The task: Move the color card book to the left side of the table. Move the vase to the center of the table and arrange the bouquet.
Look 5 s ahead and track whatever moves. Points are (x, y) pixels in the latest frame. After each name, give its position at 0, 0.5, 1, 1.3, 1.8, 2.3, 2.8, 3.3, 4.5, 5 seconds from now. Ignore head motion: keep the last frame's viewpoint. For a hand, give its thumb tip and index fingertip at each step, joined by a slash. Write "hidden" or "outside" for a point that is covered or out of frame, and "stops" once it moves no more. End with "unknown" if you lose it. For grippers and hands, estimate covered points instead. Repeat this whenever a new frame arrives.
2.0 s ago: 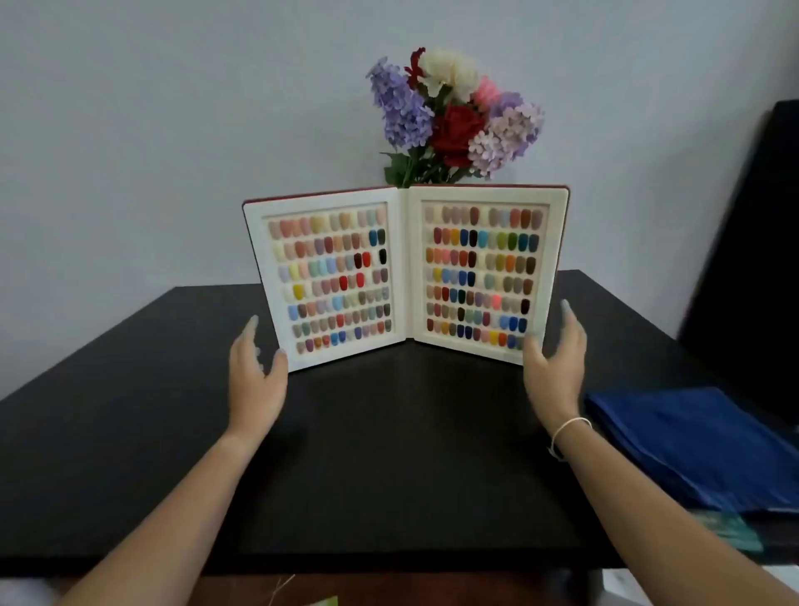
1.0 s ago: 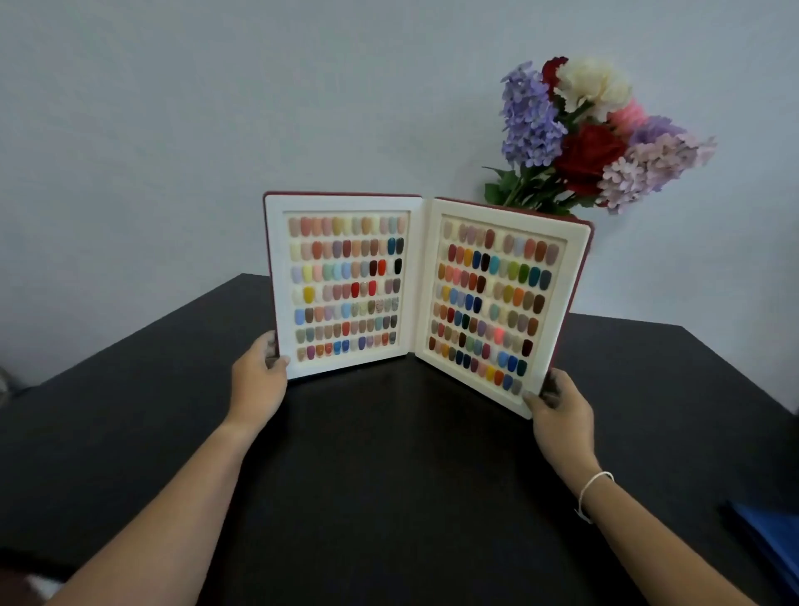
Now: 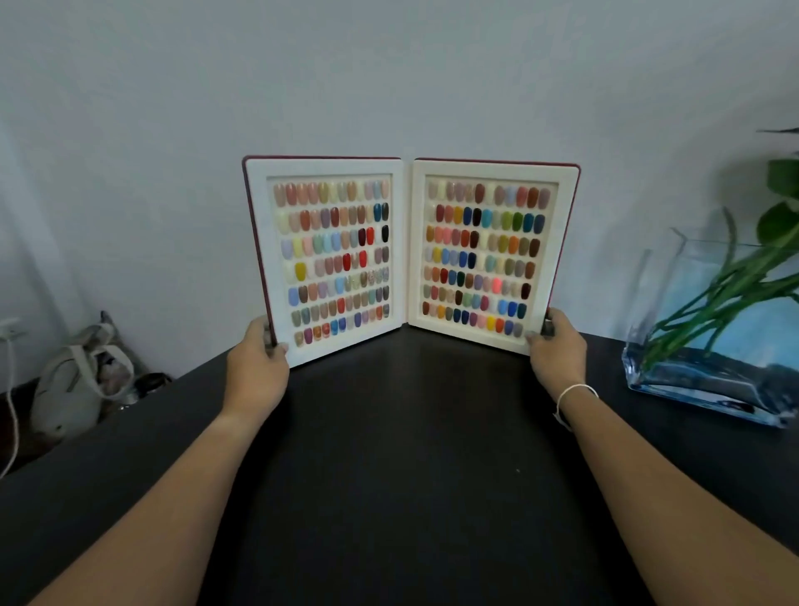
bouquet of mixed flowers: (772, 244) (772, 244) (772, 244) (772, 244) (772, 244) (772, 244) (772, 244) (772, 244) (772, 244) outside
left hand: (283, 342)/(275, 314) (291, 333)/(282, 305) (291, 334)/(281, 305) (286, 334)/(276, 307) (285, 334)/(274, 306) (283, 335)/(269, 304) (292, 369)/(271, 325) (398, 440)/(386, 382) outside outside
right hand: (532, 332)/(533, 312) (517, 317)/(525, 297) (517, 316)/(526, 296) (517, 318)/(521, 296) (516, 318)/(522, 294) (526, 320)/(547, 283) (579, 381)/(599, 332) (765, 487)/(787, 424) outside outside

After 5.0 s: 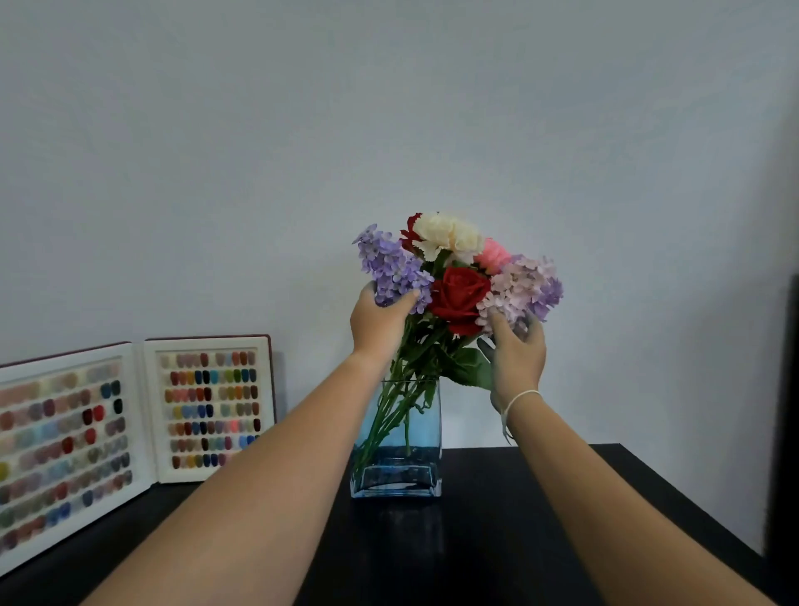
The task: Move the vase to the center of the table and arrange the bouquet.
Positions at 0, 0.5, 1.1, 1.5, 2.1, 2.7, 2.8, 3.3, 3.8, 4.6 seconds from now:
bouquet of mixed flowers: (449, 287) (423, 284) (396, 286) (399, 293) (403, 295) (400, 296) (401, 297) (402, 294) stops
left hand: (417, 287)/(397, 277) (363, 283)/(364, 287) (313, 309)/(313, 311) (306, 352)/(293, 348) (358, 358)/(374, 343) (358, 389)/(382, 368) (366, 394)/(384, 367) (364, 374)/(389, 359) (358, 387)/(381, 362) (353, 368)/(347, 362)
right hand: (490, 309)/(518, 307) (472, 288)/(483, 279) (468, 306)/(472, 296) (493, 334)/(515, 322) (440, 359)/(435, 353) (448, 380)/(436, 363) (459, 384)/(448, 360) (466, 372)/(452, 367) (459, 394)/(450, 383) (447, 357)/(448, 352)

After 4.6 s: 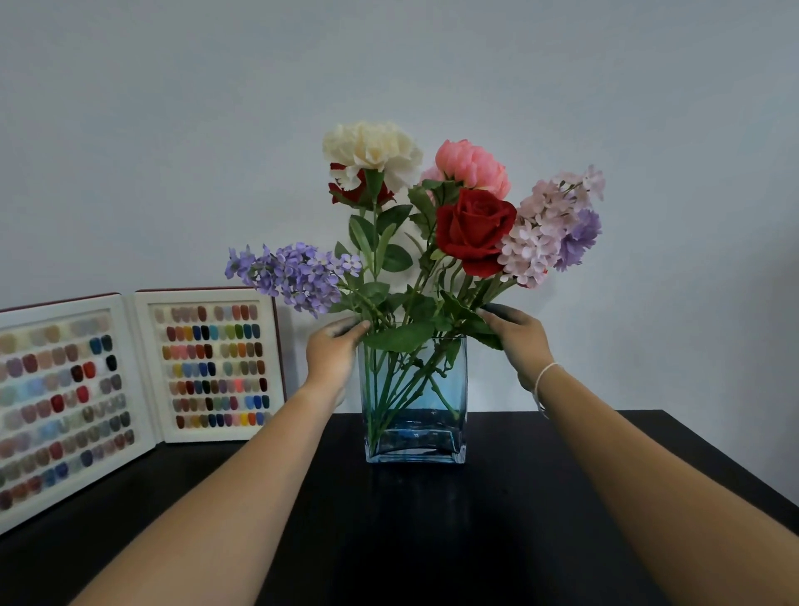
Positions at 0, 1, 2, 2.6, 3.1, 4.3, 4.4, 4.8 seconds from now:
left hand: (368, 323)/(361, 317) (375, 325)/(372, 320) (369, 324)/(370, 314) (366, 329)/(367, 321) (358, 315)/(353, 307) (371, 350)/(361, 328) (397, 359)/(391, 326) (369, 333)/(374, 318)
right hand: (476, 311)/(477, 306) (476, 308)/(478, 306) (479, 308)/(479, 306) (479, 307)/(479, 305) (478, 307)/(479, 306) (487, 345)/(475, 315) (474, 340)/(466, 317) (489, 332)/(481, 318)

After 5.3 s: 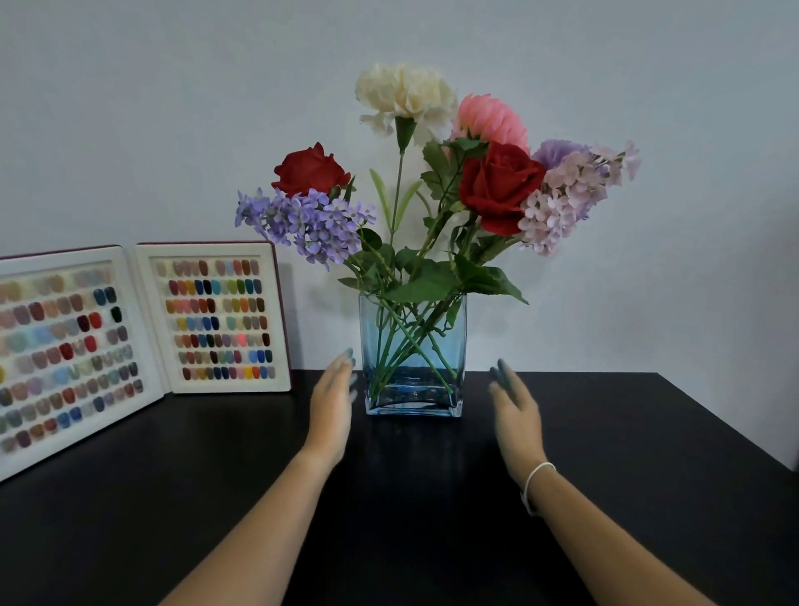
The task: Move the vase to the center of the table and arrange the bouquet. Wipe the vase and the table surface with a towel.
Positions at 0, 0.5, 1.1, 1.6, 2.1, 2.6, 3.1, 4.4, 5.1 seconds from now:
dark blue towel: hidden hidden hidden outside outside outside outside (432, 392) (419, 381)
left hand: (347, 362)/(351, 347) (346, 372)/(368, 364) (349, 393)/(368, 382) (355, 458)/(373, 438) (476, 555)/(494, 517) outside outside (382, 354)/(380, 342) (349, 359)/(365, 336)
right hand: (492, 384)/(499, 355) (482, 374)/(460, 368) (501, 374)/(481, 374) (531, 442)/(507, 423) (738, 578)/(662, 513) outside outside (482, 335)/(483, 329) (424, 353)/(457, 324)

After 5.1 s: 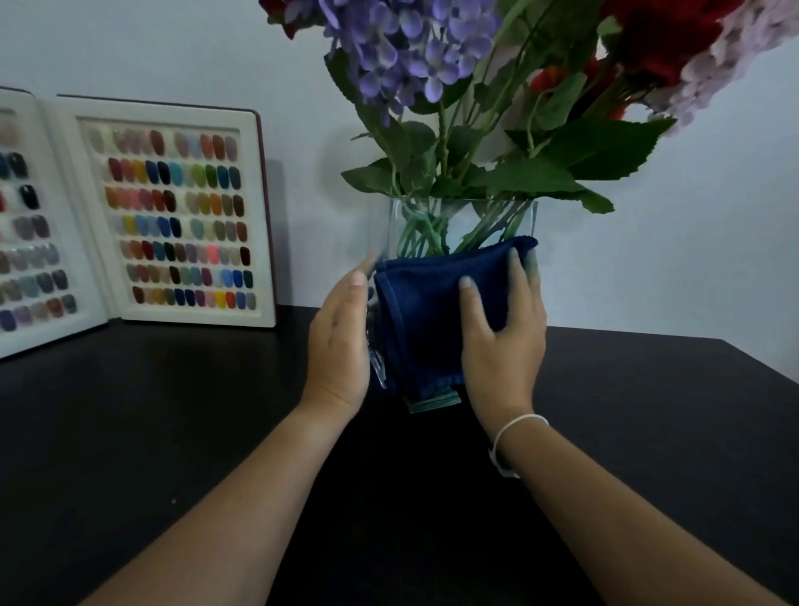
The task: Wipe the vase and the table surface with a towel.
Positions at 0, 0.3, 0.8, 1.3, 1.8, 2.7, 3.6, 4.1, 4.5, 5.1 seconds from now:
dark blue towel: (447, 322) (448, 319) (460, 325) (457, 307) (449, 323) (446, 310) (499, 340) (419, 323) (417, 331) (428, 326)
left hand: (363, 273)/(385, 249) (359, 277)/(388, 257) (341, 288)/(384, 272) (340, 285)/(387, 276) (338, 288)/(384, 273) (344, 286)/(389, 280) (341, 288)/(385, 274) (346, 285)/(390, 282) (334, 282)/(390, 280) (334, 283)/(387, 278)
right hand: (468, 277)/(514, 242) (441, 279)/(517, 235) (479, 303)/(514, 231) (436, 319)/(453, 221) (440, 316)/(444, 237) (415, 271)/(488, 213) (525, 305)/(522, 249) (426, 268)/(451, 213) (428, 282)/(412, 244) (443, 287)/(416, 244)

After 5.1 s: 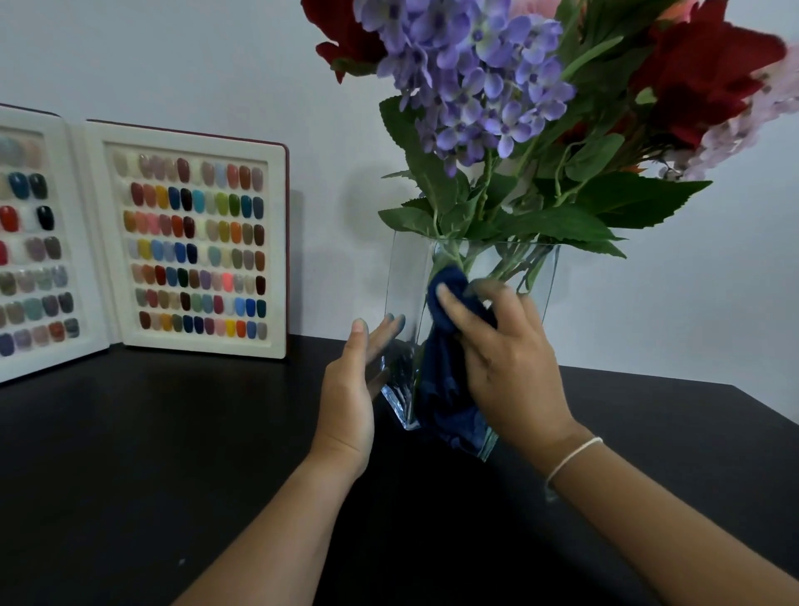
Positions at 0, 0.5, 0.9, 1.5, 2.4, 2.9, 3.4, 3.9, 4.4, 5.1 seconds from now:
dark blue towel: (449, 365) (528, 365) (514, 390) (612, 406) (522, 403) (525, 396) (532, 389) (517, 423) (494, 427) (471, 429)
right hand: (470, 328)/(446, 284) (555, 308)/(551, 272) (533, 375)/(508, 353) (590, 362)/(563, 344) (521, 387)/(514, 364) (526, 378)/(518, 344) (537, 368)/(530, 344) (521, 406)/(502, 400) (504, 418)/(489, 414) (467, 416)/(456, 407)

